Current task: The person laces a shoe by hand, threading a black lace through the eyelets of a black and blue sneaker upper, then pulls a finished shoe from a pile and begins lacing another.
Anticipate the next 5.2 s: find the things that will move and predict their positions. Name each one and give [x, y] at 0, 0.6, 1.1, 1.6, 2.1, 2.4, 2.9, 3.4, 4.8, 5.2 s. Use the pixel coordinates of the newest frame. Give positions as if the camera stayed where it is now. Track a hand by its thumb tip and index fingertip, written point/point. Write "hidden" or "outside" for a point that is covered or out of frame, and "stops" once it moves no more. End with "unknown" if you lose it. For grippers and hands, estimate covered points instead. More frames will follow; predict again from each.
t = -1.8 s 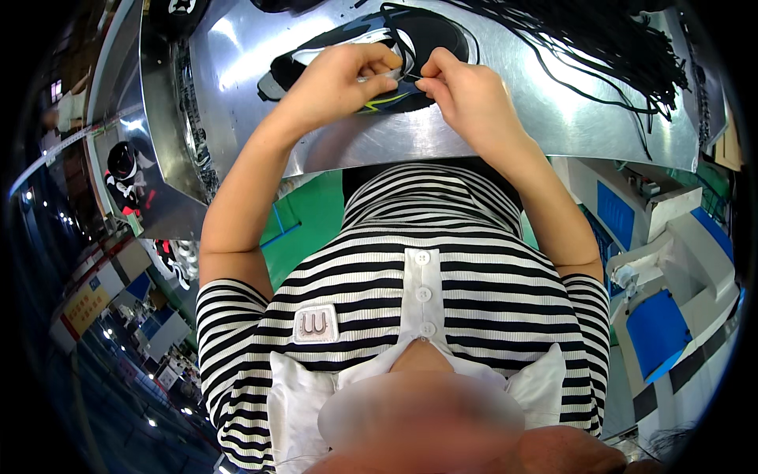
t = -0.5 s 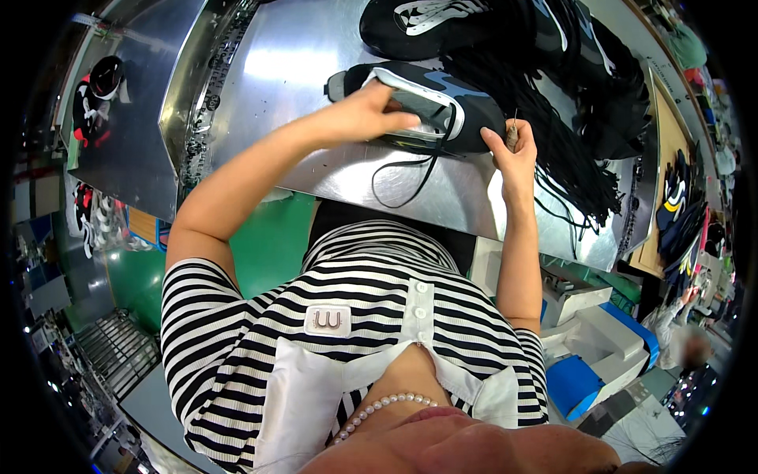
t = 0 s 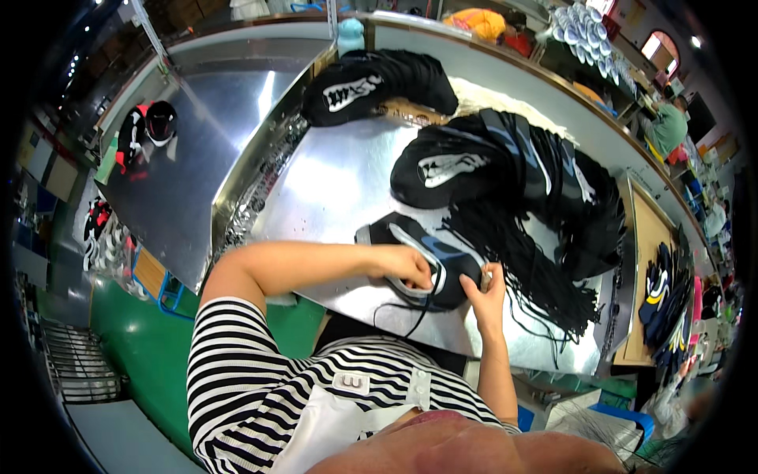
black and blue sneaker upper: [424, 261] [430, 263] [444, 258] [453, 269] [428, 272] [431, 277] [435, 272] [437, 277] [442, 265] [441, 263]
black shoelace: [429, 296] [436, 293] [408, 237] [461, 282] [456, 282] [449, 296] [452, 290] [453, 312] [450, 272] [450, 273]
small metal lacing hook: [486, 280] [488, 277] [501, 285] [514, 291] [471, 271] [457, 283] [459, 283] [445, 287] [459, 284] [448, 291]
left hand: [429, 288]/[423, 292] [426, 268]/[428, 264] [353, 186]/[352, 184] [439, 255]/[439, 253] [429, 266]/[411, 267] [445, 271]/[437, 276] [441, 277]/[435, 278] [438, 296]/[435, 293] [430, 278]/[432, 263] [430, 281]/[432, 267]
right hand: [461, 278]/[479, 274] [472, 272]/[479, 274] [486, 277]/[490, 279] [500, 281]/[504, 274] [454, 265]/[456, 257] [440, 280]/[457, 264] [450, 287]/[460, 277] [446, 287]/[451, 287] [458, 289]/[462, 280] [444, 298]/[449, 291]

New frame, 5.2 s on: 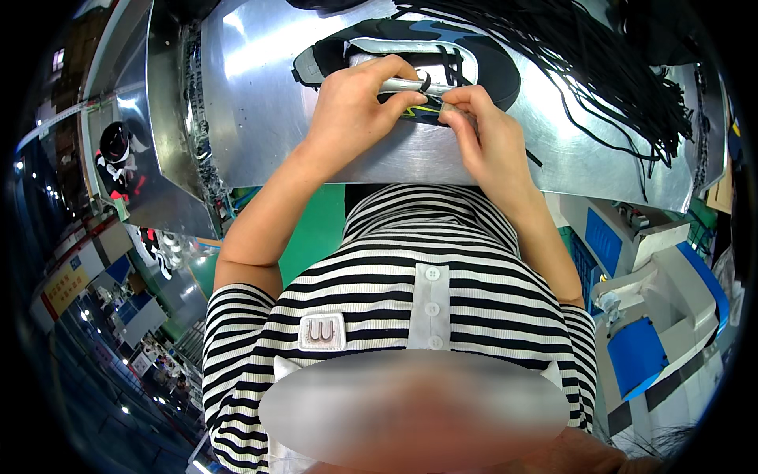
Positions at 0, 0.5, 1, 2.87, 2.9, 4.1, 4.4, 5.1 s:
black and blue sneaker upper: [409, 69] [418, 79] [406, 89] [388, 113] [388, 111] [411, 87] [407, 88] [457, 68]
black shoelace: [426, 81] [447, 95] [420, 117] [404, 127] [404, 124] [427, 84] [439, 89] [498, 101]
small metal lacing hook: [448, 105] [449, 104] [433, 92] [419, 95] [419, 94] [481, 65] [494, 121] [507, 177]
left hand: [414, 98]/[408, 78] [427, 119]/[432, 103] [409, 128]/[411, 120] [404, 107]/[398, 72] [404, 107]/[398, 71] [378, 86]/[391, 50] [402, 131]/[401, 94] [463, 84]/[462, 68]
right hand: [445, 117]/[450, 103] [443, 112]/[454, 96] [427, 104]/[422, 94] [431, 106]/[434, 94] [431, 106]/[434, 94] [467, 66]/[475, 56] [477, 132]/[492, 113] [511, 196]/[516, 181]

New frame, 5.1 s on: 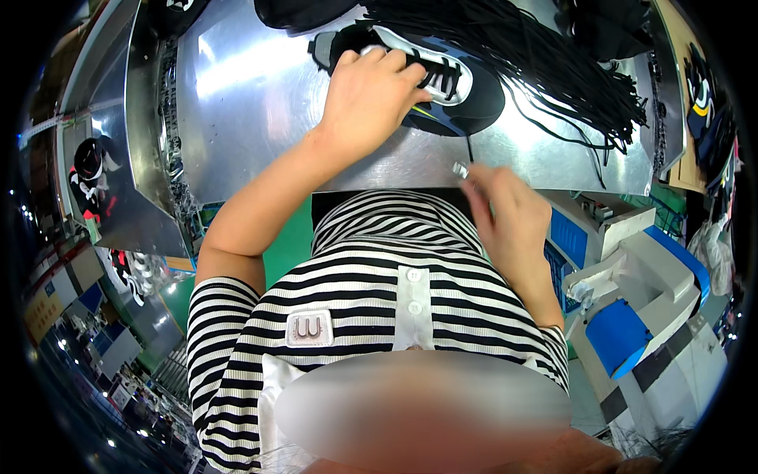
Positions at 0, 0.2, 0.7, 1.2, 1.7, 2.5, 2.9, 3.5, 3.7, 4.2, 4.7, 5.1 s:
black and blue sneaker upper: [412, 77] [409, 64] [396, 45] [373, 4] [370, 20] [379, 81] [384, 81] [393, 91] [384, 91] [386, 97] [392, 105] [380, 104]
black shoelace: [448, 101] [445, 129] [431, 73] [427, 38] [421, 62] [420, 73] [421, 76] [424, 93] [418, 100] [406, 109] [425, 106] [415, 107]
small metal lacing hook: [462, 172] [426, 248] [464, 112] [466, 92] [449, 153] [467, 75] [444, 116] [440, 113] [488, 126] [430, 93] [479, 84] [439, 74]
left hand: [418, 93]/[418, 78] [422, 73]/[414, 59] [410, 79]/[406, 65] [393, 60]/[392, 48] [388, 60]/[380, 44] [405, 106]/[393, 85] [409, 104]/[390, 86] [416, 127]/[406, 115] [400, 120]/[393, 112] [400, 126]/[402, 117] [410, 121]/[409, 86] [401, 97]/[390, 73]
right hand: [468, 190]/[471, 174] [423, 249]/[416, 234] [428, 109]/[423, 107] [429, 78]/[431, 60] [419, 174]/[391, 179] [432, 60]/[432, 50] [435, 122]/[443, 112] [418, 115]/[437, 109] [470, 137]/[478, 121] [415, 106]/[419, 87] [448, 89]/[444, 76] [412, 83]/[412, 76]

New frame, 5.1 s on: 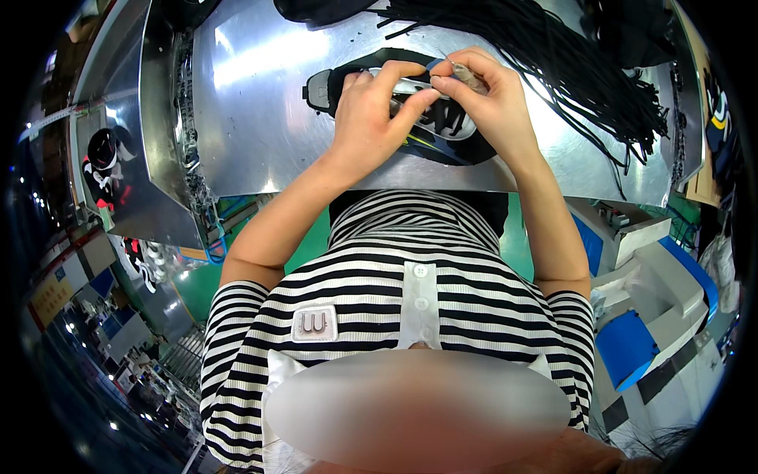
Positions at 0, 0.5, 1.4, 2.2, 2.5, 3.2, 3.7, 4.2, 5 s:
black and blue sneaker upper: [405, 104] [408, 106] [415, 102] [433, 99] [432, 87] [414, 101] [415, 99] [419, 100] [427, 125]
black shoelace: [441, 109] [439, 116] [442, 108] [445, 104] [451, 90] [432, 91] [439, 96] [442, 98] [457, 126]
small metal lacing hook: [467, 77] [456, 101] [487, 100] [448, 168] [440, 141] [465, 115] [450, 137] [446, 141] [498, 93]
left hand: [427, 98]/[417, 72] [425, 107]/[416, 78] [424, 97]/[419, 63] [431, 75]/[435, 65] [432, 70]/[432, 55] [410, 128]/[407, 108] [420, 127]/[409, 107] [421, 143]/[421, 116] [424, 155]/[431, 141]
right hand: [439, 84]/[439, 77] [460, 109]/[461, 101] [462, 98]/[470, 81] [439, 160]/[427, 146] [427, 147]/[424, 128] [430, 110]/[433, 112] [444, 141]/[456, 139] [442, 140]/[450, 144] [481, 90]/[488, 81]

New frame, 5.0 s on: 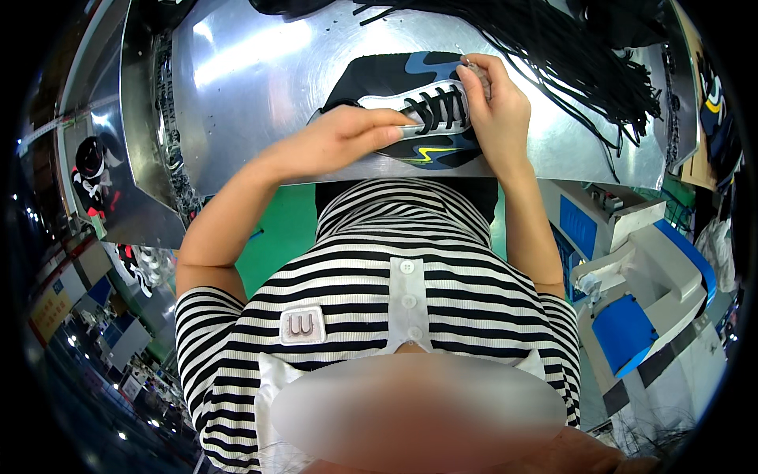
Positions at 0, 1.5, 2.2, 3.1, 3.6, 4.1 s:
black and blue sneaker upper: [405, 111] [405, 100] [406, 92] [433, 80] [423, 69] [406, 84]
black shoelace: [436, 110] [434, 105] [418, 92] [429, 90] [438, 72] [424, 82]
small metal lacing hook: [478, 75] [483, 78] [426, 112] [523, 67] [513, 85] [455, 115]
left hand: [402, 142]/[410, 128] [373, 113]/[387, 110] [401, 99]/[409, 78] [395, 70]/[410, 49] [390, 82]/[408, 69] [397, 105]/[398, 82]
right hand: [460, 73]/[467, 63] [472, 80]/[475, 75] [427, 119]/[427, 108] [487, 71]/[506, 71] [492, 78]/[492, 81] [429, 115]/[436, 106]

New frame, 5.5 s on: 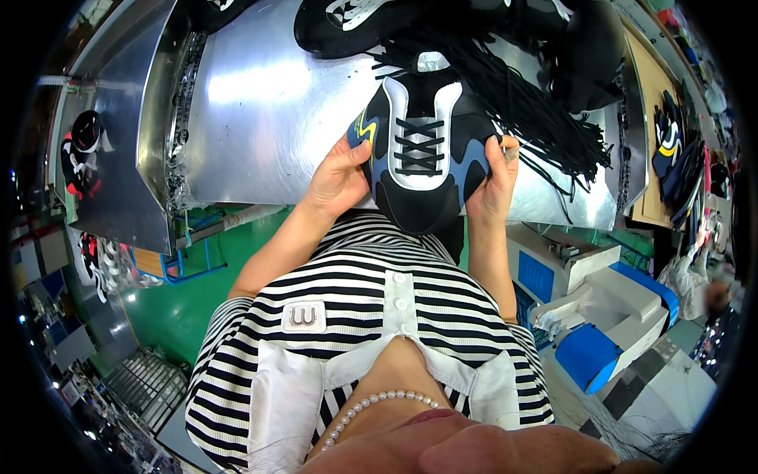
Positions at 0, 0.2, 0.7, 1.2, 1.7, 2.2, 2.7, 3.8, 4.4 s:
black and blue sneaker upper: [420, 145] [403, 137] [219, 9] [222, 1] stops
black shoelace: [418, 147] [403, 147] outside [222, 1] [222, 1] [222, 1] [222, 1] hidden hidden
small metal lacing hook: [509, 152] [485, 142] [450, 132] [410, 70] [393, 54] [575, 96] [356, 142] [411, 117] [396, 133]
black and blue sneaker upper: [355, 19] [355, 19] [355, 19] outside [292, 33] [298, 119] [236, 114] [312, 100] [311, 111]
black shoelace: hidden hidden hidden hidden hidden [502, 169] [348, 184] [386, 172] [378, 171]
left hand: [365, 142]/[378, 114] [355, 143]/[371, 114] [222, 17]/[235, 2] [319, 40]/[302, 33] [240, 36]/[233, 42] [397, 159]/[396, 131] [286, 57]/[284, 49] [324, 90]/[355, 108] [350, 110]/[361, 112]
right hand: [491, 141]/[498, 142] [470, 136]/[472, 137] [435, 131]/[436, 125] [411, 77]/[408, 71] [371, 52]/[371, 50] [546, 91]/[539, 76] [340, 141]/[338, 146] [384, 116]/[380, 115] [373, 129]/[372, 127]

